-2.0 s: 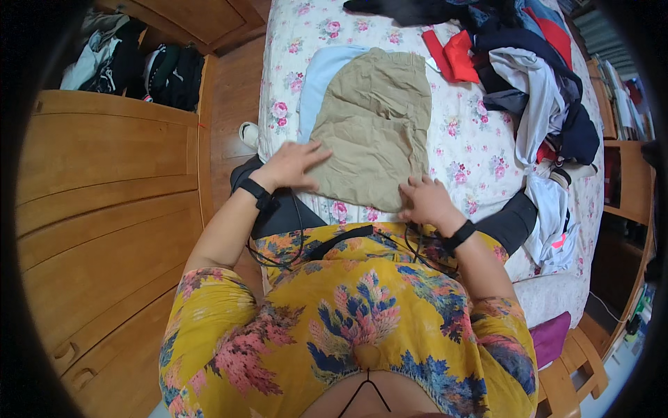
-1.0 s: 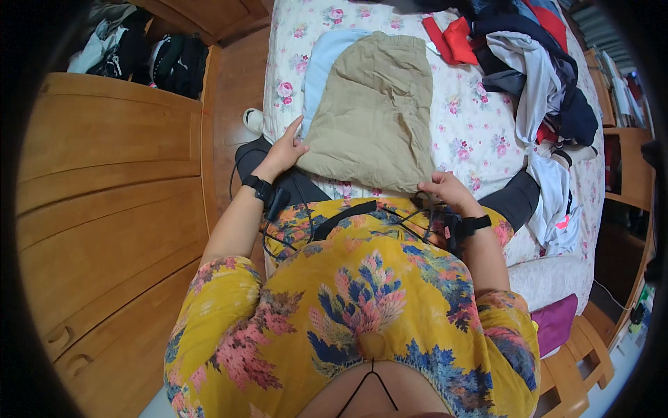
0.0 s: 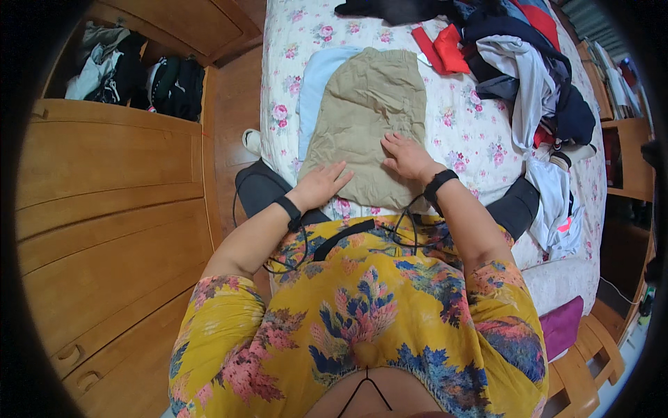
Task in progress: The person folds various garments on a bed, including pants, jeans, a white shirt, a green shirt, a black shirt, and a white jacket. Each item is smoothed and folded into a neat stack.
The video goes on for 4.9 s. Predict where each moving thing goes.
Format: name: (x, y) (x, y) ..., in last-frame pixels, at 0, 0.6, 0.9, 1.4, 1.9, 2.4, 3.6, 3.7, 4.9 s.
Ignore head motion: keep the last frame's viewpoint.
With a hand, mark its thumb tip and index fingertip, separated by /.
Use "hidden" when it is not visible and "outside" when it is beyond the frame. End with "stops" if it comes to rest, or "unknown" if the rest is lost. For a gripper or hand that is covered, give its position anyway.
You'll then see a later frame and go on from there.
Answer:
khaki shorts: (371, 127) (383, 81) (390, 87) (380, 91) (394, 59) (355, 98) (354, 85) stops
blue puffer jacket: outside outside outside outside outside outside (478, 1) outside (529, 52)
left hand: (335, 191)/(349, 171) (355, 33)/(363, 26) (358, 75)/(352, 58) (333, 96)/(308, 101) (316, 32)/(318, 33) (331, 112)/(306, 94) (367, 111)/(358, 86) (367, 109)/(358, 85) (266, 148)/(297, 145)
right hand: (385, 163)/(383, 141) (486, 99)/(462, 88) (430, 88)/(457, 74) (431, 109)/(438, 115) (438, 78)/(434, 69) (375, 123)/(387, 107) (509, 10)/(505, 9) (524, 11)/(520, 10) (418, 198)/(429, 159)

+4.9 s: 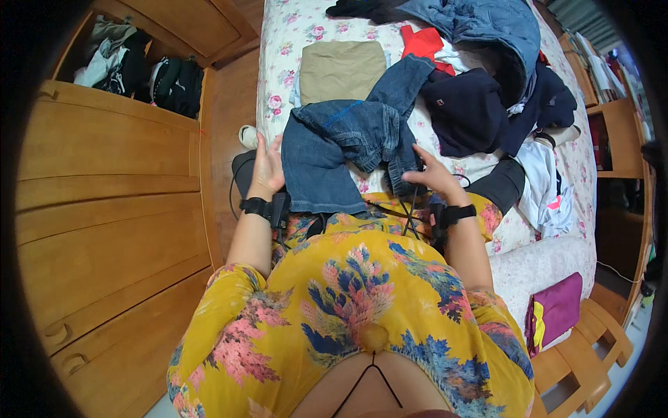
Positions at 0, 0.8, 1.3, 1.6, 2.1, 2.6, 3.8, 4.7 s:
blue denim shorts: (353, 134) (356, 131) (365, 84) (359, 23) hidden (312, 45) (405, 20) (333, 111)
left hand: (261, 130)/(290, 129) (362, 143)/(374, 132) (304, 30)/(325, 7) (219, 3)/outside unknown
right hand: (404, 176)/(414, 141) (403, 198)/(411, 154) (456, 89)/(462, 76) unknown

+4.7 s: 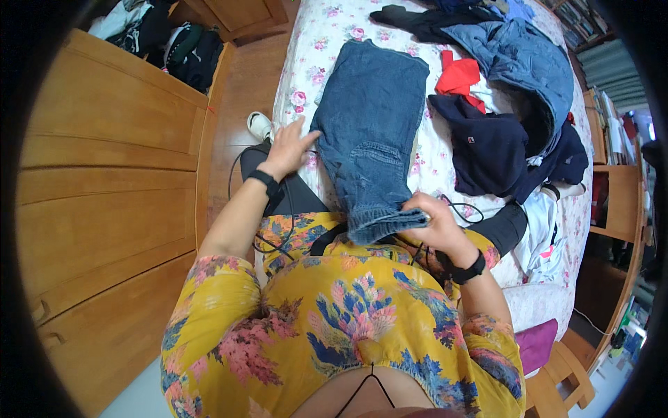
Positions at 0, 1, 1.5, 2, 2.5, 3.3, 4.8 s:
blue denim shorts: (371, 131) (369, 115) (367, 111) (382, 77) (376, 81) (385, 89) (367, 116)
navy garment with small logo: (488, 148) (488, 148) (488, 148) (488, 148) (488, 148) (488, 148) (520, 162)
left hand: (303, 152)/(318, 132) (329, 142)/(334, 122) (325, 166)/(338, 141) (362, 46)/(366, 25) (344, 77)/(333, 63) (357, 31)/(344, 16) (384, 139)/(386, 112)
right hand: (399, 230)/(405, 213) (405, 147)/(398, 141) (372, 188)/(377, 146) (429, 65)/(444, 55) (395, 103)/(411, 80) (380, 141)/(396, 114) (558, 180)/(564, 178)

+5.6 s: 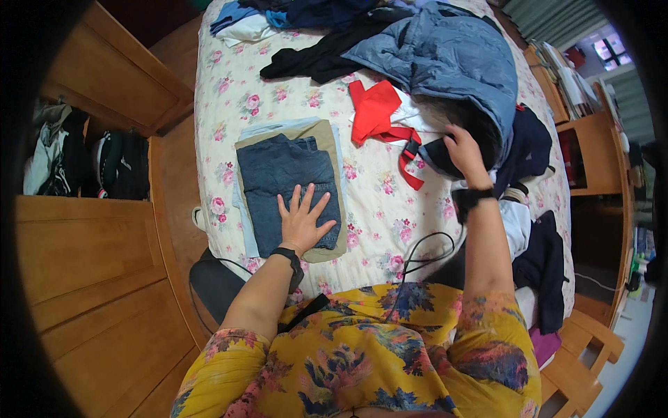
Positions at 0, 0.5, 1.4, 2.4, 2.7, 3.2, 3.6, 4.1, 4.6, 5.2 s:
white T-shirt: (414, 113) (422, 128) (384, 244) (230, 344) (261, 172) (291, 276) (314, 226) (319, 227) (244, 254) (273, 159)
left hand: (332, 223)/(328, 196) (332, 222)/(329, 195) (317, 314)/(324, 304) unknown
right hand: (446, 138)/(448, 126) (428, 157)/(428, 147) (386, 256)/(381, 240) unknown

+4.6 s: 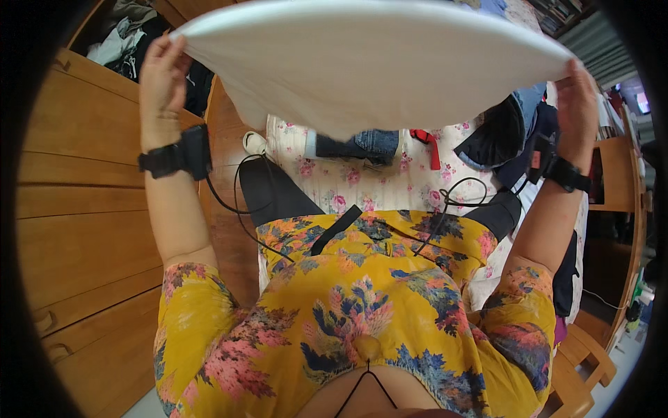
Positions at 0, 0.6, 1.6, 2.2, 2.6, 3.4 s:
white T-shirt: (371, 68) (387, 46) (377, 117) (377, 112) (387, 111) (385, 102)
left hand: (176, 38)/(176, 37) outside (399, 145)/(406, 130) (436, 136)/(432, 130) (421, 117)/(424, 97) (424, 131)/(431, 93)
right hand: (575, 64)/(563, 55) (543, 47)/(539, 48) (448, 155)/(447, 157) (447, 154)/(443, 154) (450, 148)/(448, 142) (418, 127)/(409, 124)

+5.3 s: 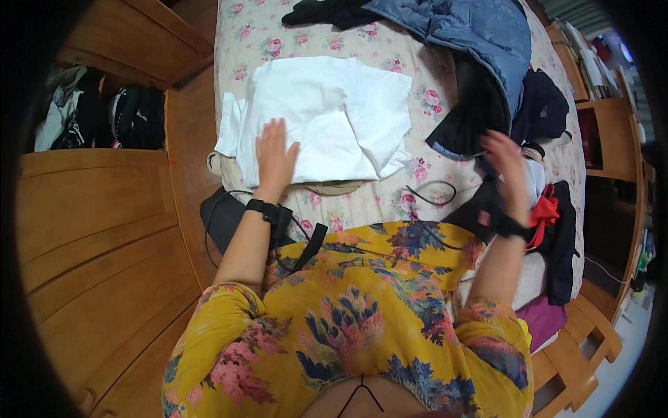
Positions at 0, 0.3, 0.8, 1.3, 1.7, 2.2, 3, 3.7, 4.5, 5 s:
white T-shirt: (318, 120) (314, 123) (309, 123) (315, 125) (302, 127) (281, 126) (275, 127) (273, 124) (320, 120) (326, 121)
left hand: (302, 143)/(288, 118) (252, 156)/(238, 151) (253, 160)/(249, 159) (247, 161)/(247, 161) (254, 150)/(257, 153) (283, 133)/(284, 120) (239, 116)/(242, 105) (267, 139)/(279, 147) (255, 149)/(246, 136) (321, 141)/(307, 113)
right hand: (523, 163)/(522, 157) (398, 152)/(405, 146) (405, 154)/(405, 152) (437, 172)/(439, 174) (350, 80)/(353, 76) (266, 100)/(271, 77) (306, 94)/(312, 87) (272, 76)/(274, 80) (428, 140)/(434, 145) (404, 91)/(413, 92)

